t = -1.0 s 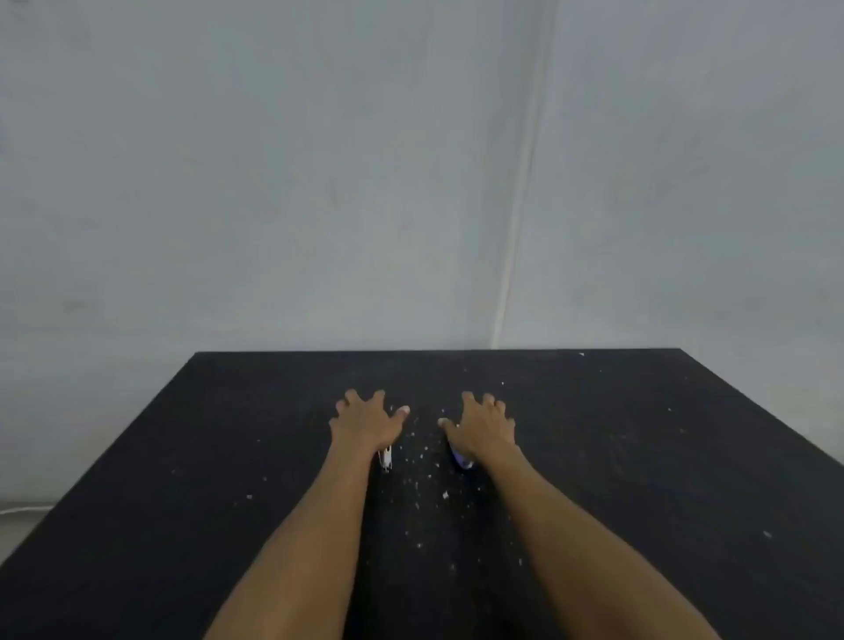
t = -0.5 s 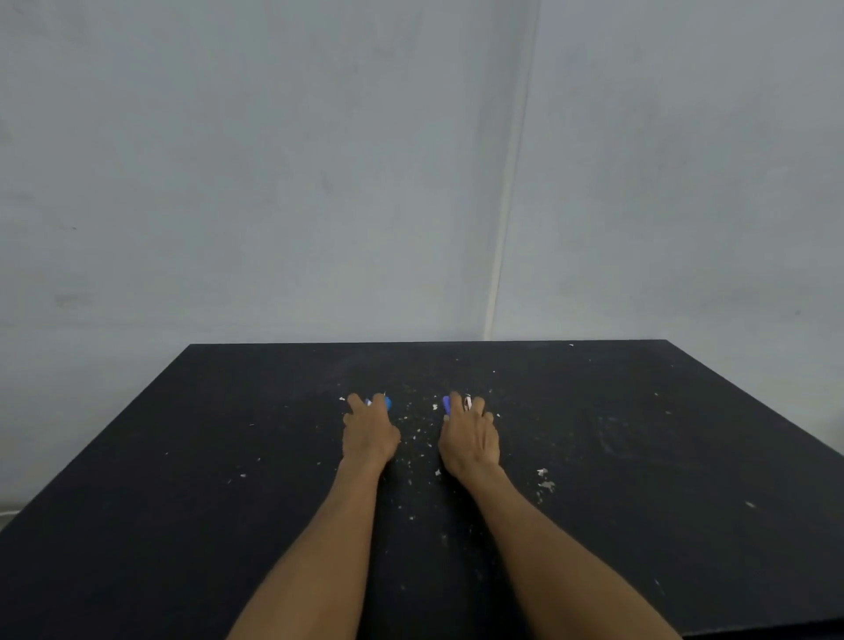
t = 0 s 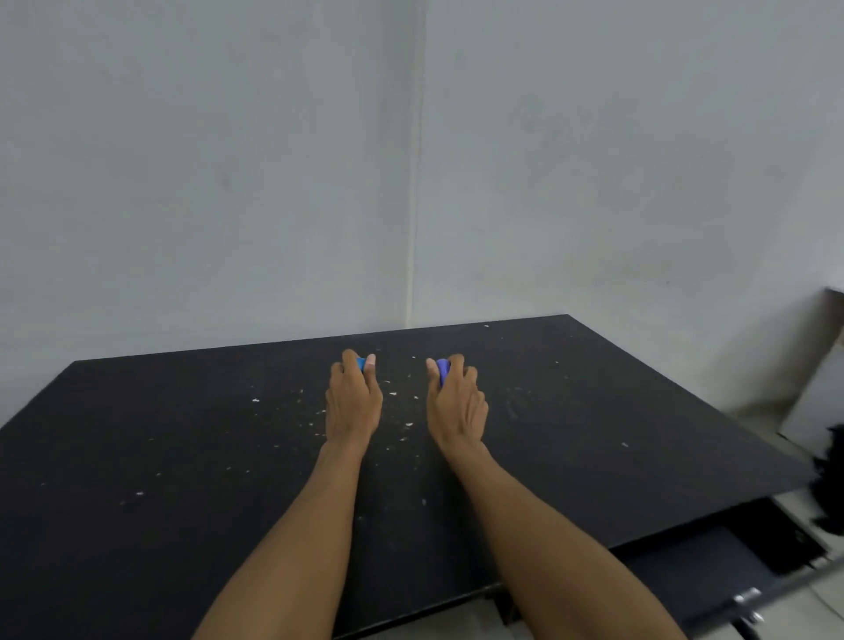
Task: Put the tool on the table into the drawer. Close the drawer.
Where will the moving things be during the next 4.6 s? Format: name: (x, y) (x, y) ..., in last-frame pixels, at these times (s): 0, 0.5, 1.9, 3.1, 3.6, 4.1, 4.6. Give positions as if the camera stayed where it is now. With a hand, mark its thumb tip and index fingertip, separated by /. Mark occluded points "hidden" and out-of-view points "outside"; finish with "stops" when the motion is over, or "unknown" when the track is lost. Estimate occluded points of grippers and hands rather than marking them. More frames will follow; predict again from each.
blue-handled metal staple remover: (360, 372) (567, 403) (713, 491) hidden (677, 599) (677, 599) hidden
purple-handled metal staple remover: (444, 373) (708, 446) (713, 559) (719, 566) (719, 566) (719, 566) hidden
black desk drawer: (719, 574) (719, 574) (719, 574) (719, 574) (733, 606) (724, 602) (662, 541)
left hand: (368, 356)/(362, 367) (582, 391)/(564, 401) (729, 474)/(708, 486) (676, 553)/(658, 567) (653, 484)/(638, 479) (622, 485)/(582, 443) (620, 483)/(581, 442)
right hand: (433, 362)/(447, 368) (696, 429)/(715, 445) (728, 538)/(735, 537) (765, 550)/(785, 543) (837, 600)/(798, 606) (790, 617)/(794, 593) (687, 534)/(699, 517)

